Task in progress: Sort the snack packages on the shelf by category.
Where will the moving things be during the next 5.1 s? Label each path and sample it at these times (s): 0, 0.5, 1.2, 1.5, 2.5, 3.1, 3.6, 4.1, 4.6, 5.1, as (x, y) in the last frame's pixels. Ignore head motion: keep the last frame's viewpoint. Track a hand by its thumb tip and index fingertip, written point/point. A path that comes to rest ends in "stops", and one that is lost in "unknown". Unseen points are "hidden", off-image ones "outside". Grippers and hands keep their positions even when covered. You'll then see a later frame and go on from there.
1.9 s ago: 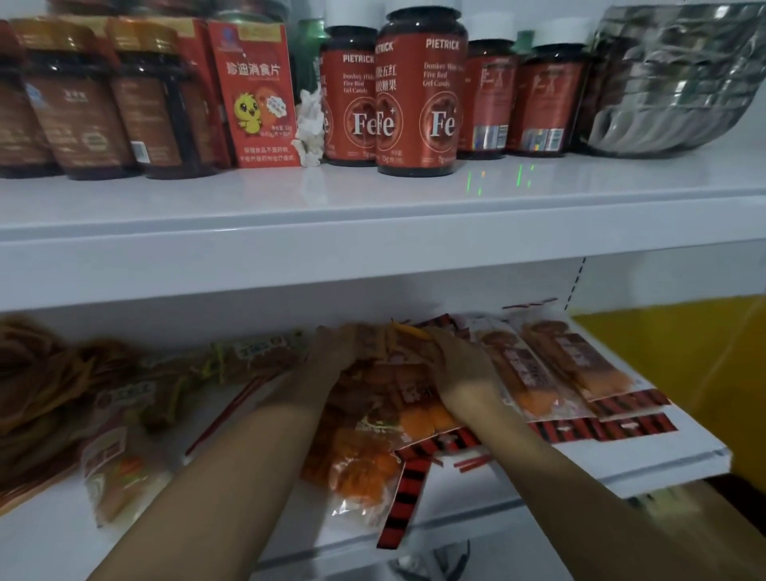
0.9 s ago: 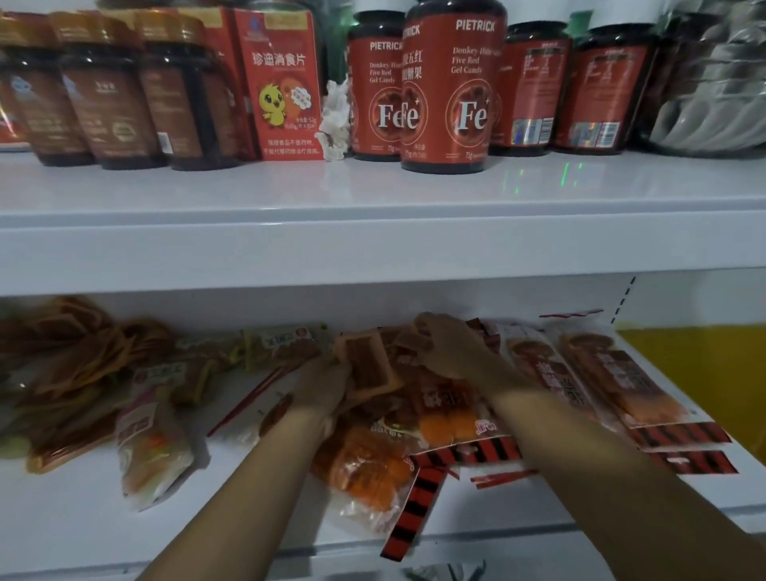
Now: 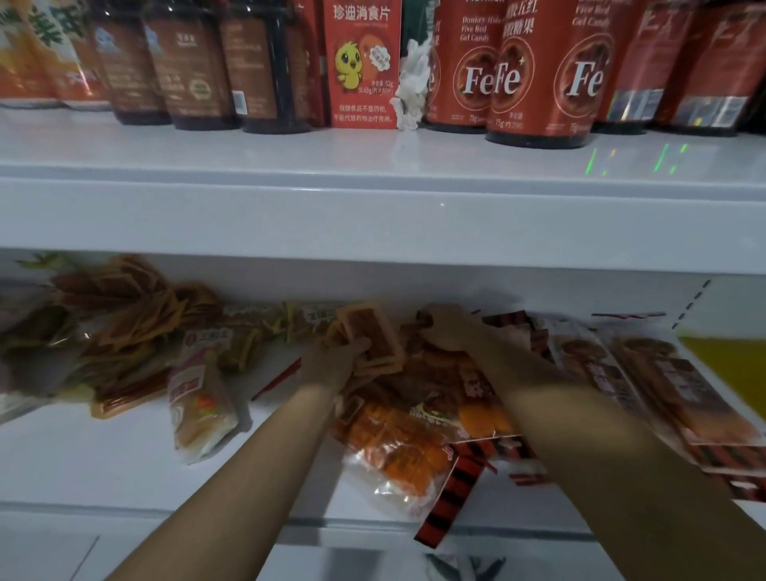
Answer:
small bunch of orange snack sachets: (369, 339) (348, 324) (114, 299) (125, 301) (133, 309) stops
pink and white bread packet: (200, 405) (200, 405) (200, 405) (189, 399) (150, 379) (114, 384) (173, 416) (188, 414) (199, 404) (201, 413)
yellow-edged bread packet: (225, 341) (225, 341) (225, 341) (225, 341) (225, 341) (199, 339) (165, 355) (171, 362) (169, 363) (169, 368)
pair of yellow-edged bread packets: (305, 320) (305, 320) (305, 320) (305, 320) (305, 320) (305, 320) (305, 320) (319, 317) (215, 326) (223, 336)
left hand: (371, 338)/(363, 339) (348, 320)/(339, 319) (90, 292)/(106, 318) (95, 317)/(97, 319) (150, 367)/(131, 344) (100, 372)/(117, 368) (163, 338)/(198, 339) (170, 348)/(197, 354) (149, 336)/(219, 342) (163, 344)/(217, 350)
right hand: (421, 334)/(424, 324) (379, 312)/(379, 314) (108, 305)/(139, 292) (107, 296)/(142, 295) (165, 388)/(179, 383) (160, 364)/(215, 326) (177, 342)/(181, 332) (257, 335)/(260, 296) (192, 333)/(222, 318) (180, 331)/(226, 317)

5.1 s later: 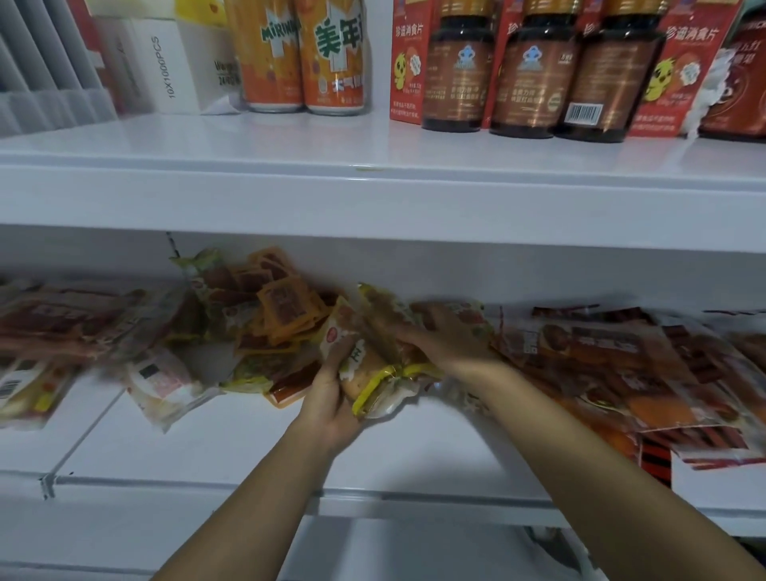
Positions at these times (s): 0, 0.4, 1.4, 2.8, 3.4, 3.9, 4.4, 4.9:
pink and white bread packet: (389, 401) hidden hidden outside outside outside stops
yellow-edged bread packet: (357, 359) (351, 359) (348, 331) outside outside outside stops
pair of yellow-edged bread packets: (407, 329) (438, 329) (423, 303) outside outside outside stops
left hand: (363, 336)/(391, 343) (377, 355)/(360, 335) (375, 320)/(347, 299) outside outside outside outside outside
right hand: (386, 324)/(400, 311) (427, 345)/(434, 322) (410, 317)/(413, 284) outside outside outside outside outside

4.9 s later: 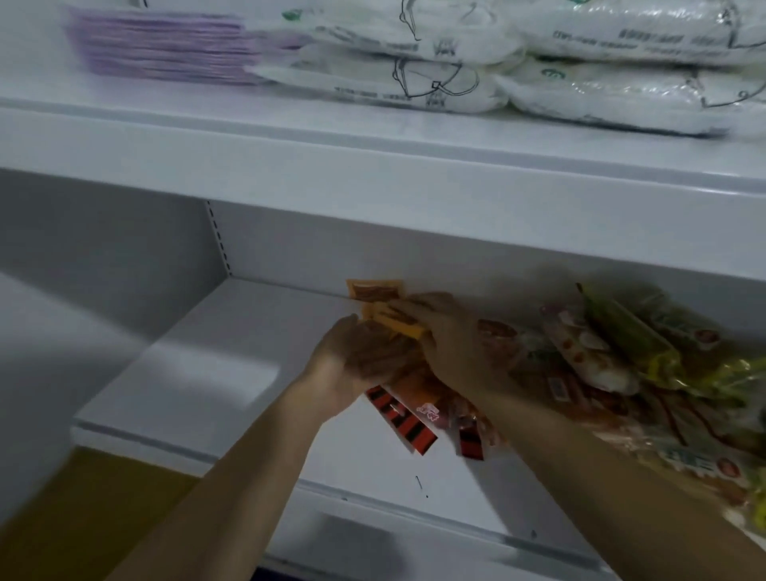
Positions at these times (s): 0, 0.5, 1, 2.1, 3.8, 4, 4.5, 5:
large bunch of orange snack sachets: (385, 329) (353, 350) (305, 350) (333, 355) (306, 364) (312, 357) (312, 359) (306, 350)
left hand: (373, 318)/(393, 330) (336, 333)/(347, 329) (303, 351)/(306, 328) (328, 343)/(334, 333) (313, 350)/(292, 330) (308, 337)/(303, 318) (315, 344)/(301, 319) (308, 334)/(291, 311)
right hand: (418, 326)/(397, 301) (409, 355)/(380, 307) (384, 303)/(379, 289) (396, 317)/(395, 302) (379, 325)/(384, 326) (344, 309)/(348, 301) (351, 347)/(339, 323) (352, 293)/(351, 298)

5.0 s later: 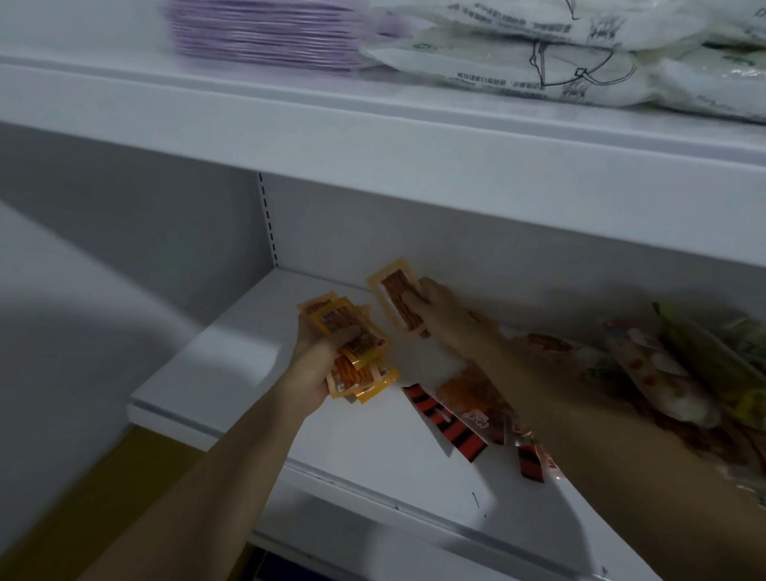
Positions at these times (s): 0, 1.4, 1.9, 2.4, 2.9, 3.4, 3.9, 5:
large bunch of orange snack sachets: (349, 347) (385, 327) (386, 356) (388, 364) (638, 412) outside outside outside
left hand: (361, 332)/(343, 308) (383, 298)/(368, 299) (391, 328)/(386, 318) (393, 329)/(391, 322) (632, 345)/(610, 336) outside outside outside
right hand: (406, 293)/(405, 298) (431, 294)/(431, 298) (461, 366)/(449, 318) (459, 324)/(443, 296) (665, 387)/(639, 352) outside outside outside

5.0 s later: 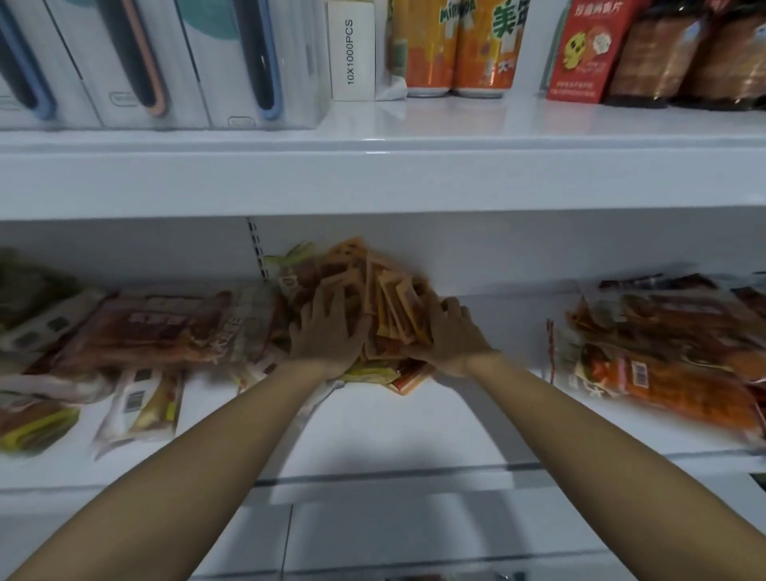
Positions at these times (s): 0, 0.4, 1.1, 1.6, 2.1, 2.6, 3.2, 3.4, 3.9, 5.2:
large bunch of orange snack sachets: (381, 305) (376, 317) (384, 307) (410, 314) (392, 316) (392, 316) (392, 316) (392, 316) (392, 316) hidden
yellow-edged bread packet: (371, 371) (371, 371) (344, 348) (273, 322) (210, 309) (204, 323) (207, 343) (184, 346) (136, 365) outside
yellow-edged bread packet: (293, 270) (293, 270) (293, 270) (293, 270) (293, 270) (289, 281) (227, 320) (210, 321) (194, 357) outside
left hand: (367, 313)/(340, 283) (357, 335)/(334, 311) (327, 340)/(329, 330) (228, 294)/(232, 304) (200, 297)/(220, 292) (196, 321)/(203, 304) (218, 302)/(250, 308) (196, 305)/(222, 304) (188, 349)/(174, 325) outside
right hand: (398, 348)/(427, 292) (405, 378)/(396, 317) (398, 327)/(385, 294) (365, 310)/(361, 281) (275, 307)/(260, 302) (309, 260)/(306, 256) (258, 357)/(246, 349) (240, 379)/(266, 333) (308, 356)/(309, 338) outside

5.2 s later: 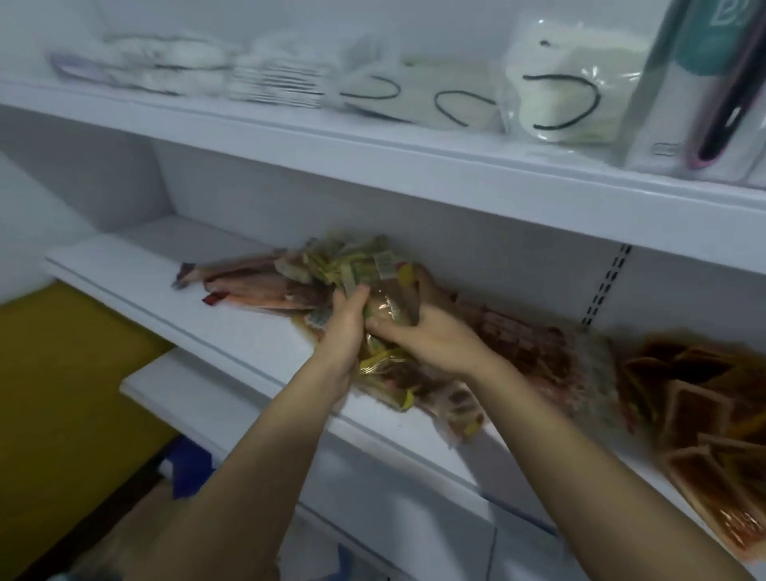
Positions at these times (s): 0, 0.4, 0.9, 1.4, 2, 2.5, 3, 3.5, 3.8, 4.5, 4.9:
yellow-edged bread packet: (371, 317) (274, 242) (260, 245) (210, 243) stops
yellow-edged bread packet: (389, 300) (230, 195) (224, 215) (186, 225) stops
red roast duck flavor snack pack: (233, 270) (233, 270) (233, 270) (216, 271) (182, 250) (227, 260) (199, 265) (177, 255) (200, 258) (236, 263) (244, 292)
red roast duck flavor snack pack: (266, 291) (266, 291) (266, 291) (266, 291) (266, 291) (264, 294) (262, 297) (255, 225) (259, 268) (249, 272) (257, 301)
left hand: (370, 284)/(363, 282) (239, 199)/(262, 209) (245, 227)/(250, 238) (217, 267)/(214, 269) (168, 248)/(183, 239) (187, 256)/(207, 266) (183, 264)/(187, 248) (156, 256)/(166, 245) (182, 258)/(186, 239) (221, 258)/(230, 244) (225, 284)/(236, 267)
right hand: (365, 321)/(382, 286) (218, 210)/(258, 190) (227, 225)/(257, 221) (235, 245)/(242, 234) (240, 244)/(239, 231) (237, 230)/(245, 230) (232, 304)/(234, 279) (230, 212)/(237, 207) (242, 216)/(250, 212) (274, 264)/(289, 252) (315, 279)/(319, 270)

